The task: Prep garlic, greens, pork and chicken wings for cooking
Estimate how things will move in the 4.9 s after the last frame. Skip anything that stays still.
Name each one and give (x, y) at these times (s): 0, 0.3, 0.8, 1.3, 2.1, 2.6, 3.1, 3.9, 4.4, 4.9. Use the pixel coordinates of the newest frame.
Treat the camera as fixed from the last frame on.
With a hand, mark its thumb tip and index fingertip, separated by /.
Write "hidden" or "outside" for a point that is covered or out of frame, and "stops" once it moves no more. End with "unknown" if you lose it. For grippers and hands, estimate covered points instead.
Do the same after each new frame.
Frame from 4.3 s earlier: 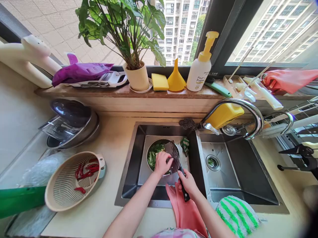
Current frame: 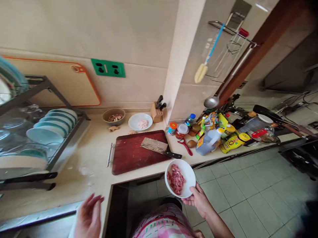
cleaver with black handle: (160, 148) (161, 149) (152, 144) stops
white bowl of sliced pork: (180, 178) (208, 172) (194, 163) (188, 155) stops
soy sauce bottle with red handle: (261, 135) (261, 135) (261, 135) (261, 135) (261, 135) (256, 149) (249, 170) (225, 167) (222, 166) (220, 165)
left hand: (100, 201)/(96, 194) (181, 161)/(181, 151) (174, 149)/(173, 143) (178, 155)/(174, 150) (220, 154)/(213, 148) (227, 159)/(221, 156) (249, 162)/(238, 151) (214, 156)/(206, 146) (202, 152)/(197, 147) (190, 150)/(183, 146)
right hand: (187, 186)/(187, 184) (214, 179)/(212, 176) (200, 166)/(197, 162) (206, 158)/(201, 160) (264, 139)/(260, 139) unknown

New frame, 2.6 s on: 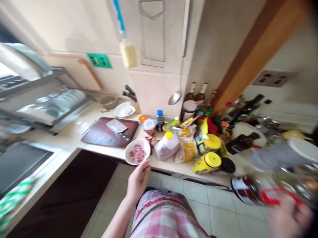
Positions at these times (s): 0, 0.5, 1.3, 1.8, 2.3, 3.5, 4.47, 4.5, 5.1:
soy sauce bottle with red handle: (220, 182) (168, 201) (140, 179) (141, 177) (140, 175) (144, 169) stops
left hand: (147, 171)/(148, 165) (160, 187)/(167, 169) (133, 160)/(139, 147) (131, 152)/(136, 145) (117, 145)/(120, 139) (103, 155)/(108, 150) stops

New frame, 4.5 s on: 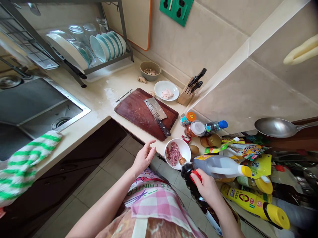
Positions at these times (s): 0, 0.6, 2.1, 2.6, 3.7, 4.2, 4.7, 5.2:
soy sauce bottle with red handle: (200, 187) (200, 187) (199, 187) (199, 186) (205, 210) outside outside outside
left hand: (155, 148)/(156, 142) (155, 148)/(156, 142) (154, 148)/(155, 141) (154, 147)/(155, 141) (201, 178)/(203, 169) outside outside outside
right hand: (192, 173)/(197, 181) (192, 173)/(196, 181) (191, 172)/(195, 180) (191, 172)/(195, 179) (205, 205)/(201, 206) outside outside outside

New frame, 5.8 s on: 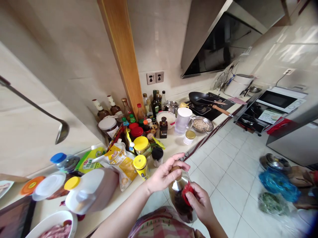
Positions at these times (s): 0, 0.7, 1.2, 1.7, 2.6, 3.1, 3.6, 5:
white bowl of sliced pork: (54, 227) (54, 227) (54, 227) (54, 227) (54, 227) (54, 227) outside (183, 186)
soy sauce bottle with red handle: (182, 195) (188, 192) (178, 150) (175, 134) stops
left hand: (180, 173)/(184, 156) (181, 181)/(180, 153) outside/(90, 229) outside outside outside/(59, 231) outside (182, 197)/(182, 201)
right hand: (186, 191)/(185, 196) (198, 185)/(195, 187) unknown

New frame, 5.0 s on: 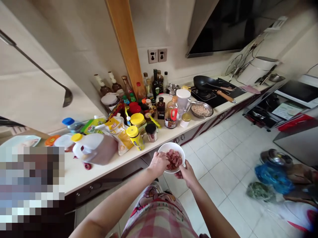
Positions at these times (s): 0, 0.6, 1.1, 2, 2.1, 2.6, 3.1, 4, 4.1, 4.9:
white bowl of sliced pork: (171, 157) (170, 139) (166, 133) stops
small glass jar of white starch: (185, 121) (185, 121) (185, 121) (183, 148) (183, 148) (168, 147) (180, 132) (176, 130) stops
gold jar lid: (186, 117) (186, 117) (186, 117) (185, 132) (184, 134) (186, 119) stops
left hand: (167, 165)/(167, 167) (159, 137)/(159, 135) (157, 135)/(155, 133) (171, 148)/(168, 147) (170, 149)/(167, 149) (157, 147)/(156, 148) (166, 145)/(163, 147) (159, 150)/(156, 153) stops
right hand: (177, 164)/(178, 161) (175, 139)/(176, 139) (176, 131)/(178, 132) unknown

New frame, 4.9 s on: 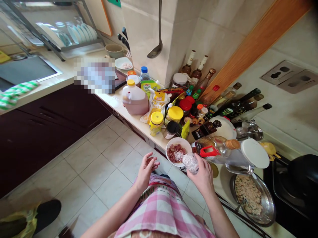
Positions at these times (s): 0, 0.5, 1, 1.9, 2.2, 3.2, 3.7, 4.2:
small glass jar of white starch: (191, 164) (195, 166) (196, 167) (207, 171) stops
left hand: (154, 158)/(152, 154) (157, 158)/(154, 154) (157, 159)/(154, 155) (193, 179)/(196, 174) (196, 183)/(200, 176) (179, 155)/(180, 150) (180, 159)/(185, 153) (179, 161)/(178, 163)
right hand: (191, 168)/(195, 154) (192, 170)/(199, 156) (193, 171)/(202, 158) (215, 177)/(216, 170) (216, 181)/(215, 164) (182, 159)/(183, 157) stops

